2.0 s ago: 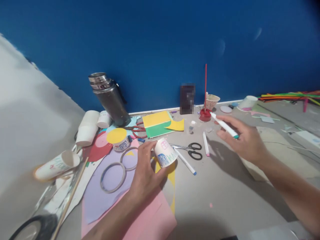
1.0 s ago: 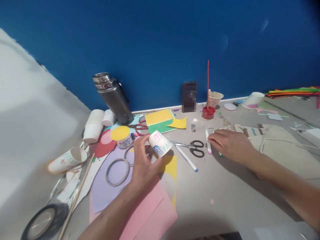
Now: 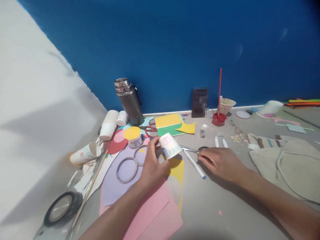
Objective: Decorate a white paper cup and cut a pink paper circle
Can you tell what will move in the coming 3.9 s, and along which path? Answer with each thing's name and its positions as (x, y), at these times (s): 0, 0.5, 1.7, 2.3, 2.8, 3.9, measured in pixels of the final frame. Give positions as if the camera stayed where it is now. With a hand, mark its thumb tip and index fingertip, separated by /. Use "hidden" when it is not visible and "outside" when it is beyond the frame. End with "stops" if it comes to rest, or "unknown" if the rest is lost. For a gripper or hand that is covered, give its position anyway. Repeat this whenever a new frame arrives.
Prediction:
decorated white paper cup: (170, 146) (176, 148) (172, 148) (171, 148) (174, 148) (179, 155)
long red paintbrush: (219, 93) (219, 93) (252, 114) (259, 108) (248, 112) (233, 139)
left hand: (168, 158)/(162, 139) (174, 160)/(167, 140) (171, 156)/(163, 140) (172, 155)/(162, 140) (174, 159)/(166, 141) (183, 168)/(175, 145)
right hand: (200, 155)/(202, 161) (208, 146)/(206, 150) (238, 114)/(231, 117) (247, 106)/(242, 113) (250, 105)/(250, 117) (218, 139)/(214, 145)

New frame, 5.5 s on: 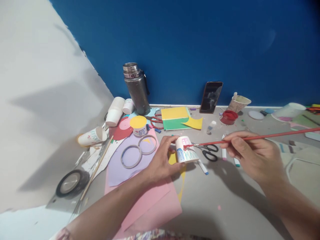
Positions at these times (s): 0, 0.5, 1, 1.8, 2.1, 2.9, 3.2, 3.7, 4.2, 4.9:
right hand: (230, 136)/(224, 141) (234, 137)/(228, 141) (235, 138)/(228, 141) (242, 135)/(234, 138) (240, 137)/(233, 140) (241, 136)/(234, 140) (240, 135)/(233, 139) (243, 135)/(236, 139) (240, 136)/(233, 140) (245, 135)/(238, 138)

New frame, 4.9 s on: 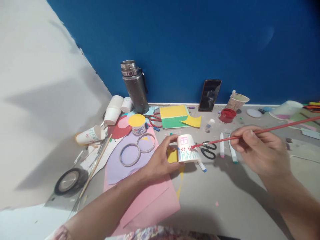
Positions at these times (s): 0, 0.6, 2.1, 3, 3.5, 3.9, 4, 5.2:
decorated white paper cup: (187, 149) (189, 149) (188, 149) (188, 149) (188, 148) (191, 150) (194, 151) (186, 142)
long red paintbrush: (256, 133) (256, 132) (255, 132) (261, 131) (263, 128) (235, 155) (230, 157) (272, 140)
left hand: (185, 164)/(181, 139) (185, 165)/(182, 139) (185, 165)/(184, 140) (186, 166)/(183, 138) (187, 164)/(183, 138) (191, 171)/(185, 139) (194, 174)/(187, 139) (186, 156)/(184, 130)
right hand: (243, 132)/(235, 135) (242, 131)/(234, 135) (240, 133)/(233, 137) (249, 129)/(240, 135) (249, 125)/(241, 130) (212, 164)/(211, 136) (208, 176)/(208, 136) unknown

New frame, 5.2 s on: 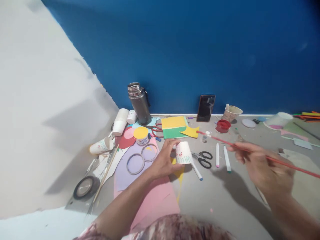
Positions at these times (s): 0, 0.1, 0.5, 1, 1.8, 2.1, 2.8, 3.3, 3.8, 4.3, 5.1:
long red paintbrush: (250, 156) (253, 155) (241, 158) (244, 159) (245, 159) (246, 159) (248, 156) (249, 155) stops
left hand: (184, 166)/(182, 142) (183, 166)/(181, 142) (183, 164)/(181, 141) (185, 168)/(183, 145) (184, 169)/(184, 146) (184, 168)/(184, 145) (185, 170)/(184, 146) (186, 170)/(184, 146) (186, 171)/(185, 146) (188, 173)/(187, 148) (188, 171)/(185, 146)

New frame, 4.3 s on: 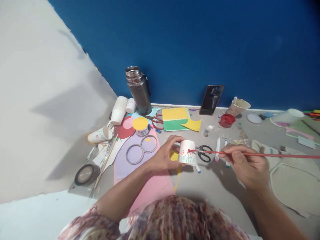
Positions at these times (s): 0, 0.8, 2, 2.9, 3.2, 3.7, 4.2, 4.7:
right hand: (230, 150)/(226, 153) (235, 149)/(230, 153) (239, 148)/(233, 151) (238, 150)/(231, 152) (239, 149)/(233, 152) (236, 149)/(230, 152) (241, 148)/(234, 152) (240, 148)/(234, 152)

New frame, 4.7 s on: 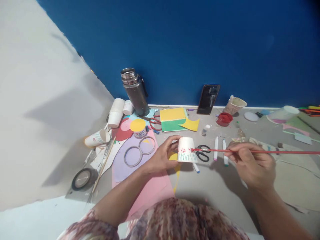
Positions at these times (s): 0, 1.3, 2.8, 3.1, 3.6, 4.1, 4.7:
long red paintbrush: (256, 152) (257, 152) (257, 153) (257, 154) (258, 153) (259, 152) (226, 161)
left hand: (184, 166)/(183, 140) (184, 167)/(183, 141) (186, 170)/(187, 143) (186, 170)/(187, 143) (186, 171)/(187, 143) (186, 170)/(186, 141) (190, 173)/(186, 144)
right hand: (237, 147)/(231, 151) (239, 148)/(234, 151) (239, 149)/(235, 154) (237, 151)/(233, 154) (238, 149)/(234, 153) (243, 148)/(238, 152) (207, 175)/(208, 141)

